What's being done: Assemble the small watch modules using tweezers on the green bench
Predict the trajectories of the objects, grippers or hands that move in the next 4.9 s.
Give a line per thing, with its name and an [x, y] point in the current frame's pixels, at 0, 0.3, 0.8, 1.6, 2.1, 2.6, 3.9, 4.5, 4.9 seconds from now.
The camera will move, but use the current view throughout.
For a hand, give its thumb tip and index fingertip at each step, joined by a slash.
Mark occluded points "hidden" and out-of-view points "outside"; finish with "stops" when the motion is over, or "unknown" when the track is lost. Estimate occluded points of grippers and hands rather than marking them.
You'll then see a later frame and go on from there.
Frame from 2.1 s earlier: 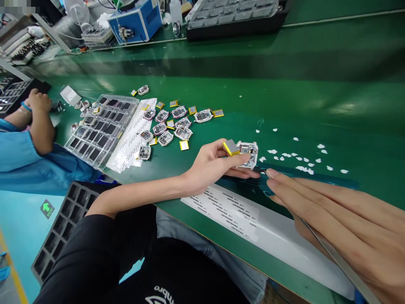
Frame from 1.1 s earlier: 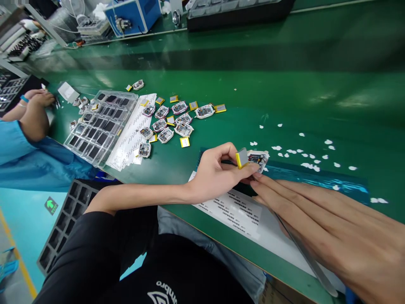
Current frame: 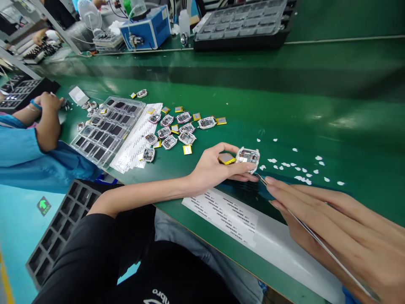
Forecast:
white watch module with yellow battery: hidden [253, 140] [214, 93] stops
white watch module with yellow battery: [206, 122] [206, 122] [206, 125] [250, 143] [260, 186] [254, 183] [257, 191] [259, 191] [259, 198]
metal tweezers: [310, 231] [315, 236] [321, 249] [326, 221] [306, 213] [303, 215] [328, 192] [298, 215] [277, 214]
left hand: [272, 169]/[240, 157] [254, 141]/[241, 129] [209, 127]/[209, 120] [262, 131]/[245, 138] [270, 183]/[263, 187] [263, 180]/[257, 184] [266, 193]/[266, 185] [259, 192]/[255, 181] [259, 199]/[254, 188]
right hand: [278, 203]/[269, 188] [273, 195]/[287, 196] [276, 197]/[295, 210] [296, 196]/[281, 185] [279, 190]/[271, 179] [274, 190]/[265, 176] [305, 179]/[316, 157] [301, 201]/[287, 185] [293, 206]/[271, 184]

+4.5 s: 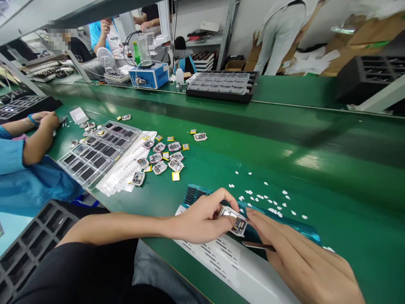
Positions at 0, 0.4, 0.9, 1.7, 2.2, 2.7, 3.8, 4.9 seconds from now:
white watch module with yellow battery: [233, 221] [234, 229] [234, 228] [235, 231] [238, 234] [241, 234] [240, 240] [240, 246]
metal tweezers: [267, 247] [251, 246] [273, 244] [272, 230] [331, 230] [260, 252] [291, 223] [289, 220]
left hand: [237, 222]/[233, 211] [238, 230]/[232, 218] [239, 229]/[232, 219] [242, 236]/[239, 224] [245, 235]/[239, 234] [244, 236]/[241, 234] [247, 260]/[250, 245] [248, 265]/[242, 248]
right hand: [271, 234]/[254, 217] [265, 238]/[243, 215] [252, 230]/[237, 224] [242, 221]/[237, 231] [312, 205]/[293, 236] [244, 250]/[250, 281] [273, 213]/[257, 235] [269, 214]/[257, 230]

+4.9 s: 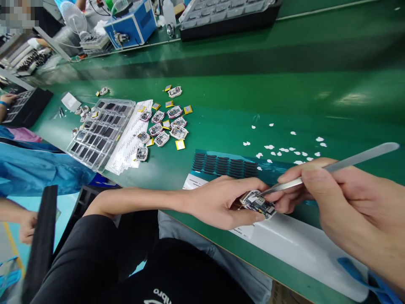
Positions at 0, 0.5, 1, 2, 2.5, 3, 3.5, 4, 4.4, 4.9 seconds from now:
white watch module with yellow battery: [258, 204] [263, 212] [260, 190] [252, 174] [218, 129] [238, 150] [228, 151] stops
metal tweezers: [329, 169] [327, 173] [349, 164] [304, 176] [336, 172] [324, 220] [281, 220] [279, 216] [303, 218] [307, 214]
left hand: [268, 222]/[261, 207] [269, 209]/[252, 209] [261, 181]/[270, 189] [248, 167]/[253, 170] [218, 127]/[222, 131] [249, 148]/[235, 151] [245, 153]/[221, 153] [255, 154]/[226, 154] [254, 153]/[227, 151] [252, 157]/[224, 150]
right hand: [300, 165]/[279, 186] [299, 171]/[278, 194] [323, 163]/[292, 164] [286, 166]/[267, 165] [300, 160]/[286, 146] [315, 201]/[297, 182] [285, 208]/[256, 185] [278, 198]/[255, 181] [279, 200]/[262, 180] [282, 189]/[271, 177]

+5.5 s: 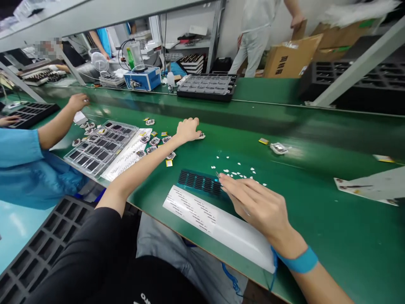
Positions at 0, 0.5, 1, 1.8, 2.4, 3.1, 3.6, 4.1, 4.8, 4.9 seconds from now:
white watch module with yellow battery: [199, 135] [189, 134] stops
white watch module with yellow battery: [278, 149] [277, 150] [258, 141] [208, 184] [207, 183] [207, 191] stops
metal tweezers: [235, 193] hidden hidden [229, 204] [225, 205] [242, 195] [254, 187] [228, 200] [222, 206] [222, 207]
left hand: [199, 134]/[200, 128] [272, 149]/[279, 144] [260, 143]/[254, 142] [214, 184]/[225, 184] [211, 181]/[221, 186] [215, 189]/[216, 193] [212, 185]/[215, 187] [212, 184]/[210, 183] [214, 193]/[206, 187] [215, 193]/[206, 188]
right hand: [228, 187]/[216, 177] [219, 204]/[221, 192] [225, 192]/[230, 196] [220, 188]/[214, 169] [218, 192]/[210, 175] unknown

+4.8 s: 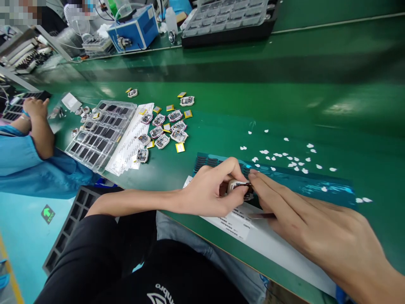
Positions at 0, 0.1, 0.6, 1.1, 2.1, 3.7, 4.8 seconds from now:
white watch module with yellow battery: [240, 190] [240, 191] [245, 199] [250, 231] [250, 194] [251, 191] [260, 203]
metal tweezers: [267, 216] [269, 219] [281, 200] [354, 196] [306, 186] [344, 165] [323, 172]
left hand: [251, 193]/[237, 184] [252, 193]/[236, 186] [257, 202]/[241, 190] [283, 256]/[254, 225] [262, 178]/[250, 185] [261, 184]/[254, 181] [266, 218]/[275, 195]
right hand: [276, 200]/[244, 182] [278, 200]/[243, 181] [250, 185]/[248, 196] [343, 151]/[282, 190] [272, 187]/[275, 203] [322, 155]/[309, 175] [288, 166]/[279, 190]

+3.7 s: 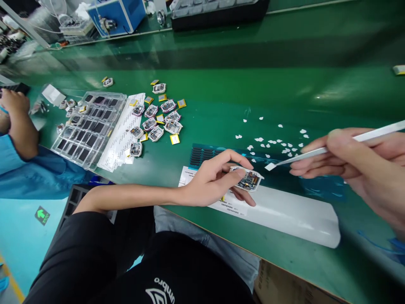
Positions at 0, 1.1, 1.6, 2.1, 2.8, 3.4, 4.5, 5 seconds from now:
white watch module with yellow battery: [247, 179] [255, 190] [254, 188] [237, 149] [246, 173] [243, 171] [229, 138] [226, 143]
metal tweezers: [339, 146] [318, 154] [324, 156] [326, 153] [310, 154] [298, 162] [286, 191] [279, 209]
left hand: [257, 171]/[249, 169] [261, 204]/[270, 181] [260, 194]/[271, 178] [245, 143]/[243, 138] [244, 172]/[247, 169] [241, 169]/[244, 167] [232, 136]/[224, 141] [248, 144]/[219, 149]
right hand: [318, 138]/[303, 159] [285, 151]/[274, 175] [285, 152]/[273, 177] [302, 152]/[287, 159] [281, 157]/[272, 166] [275, 162]/[259, 163] unknown

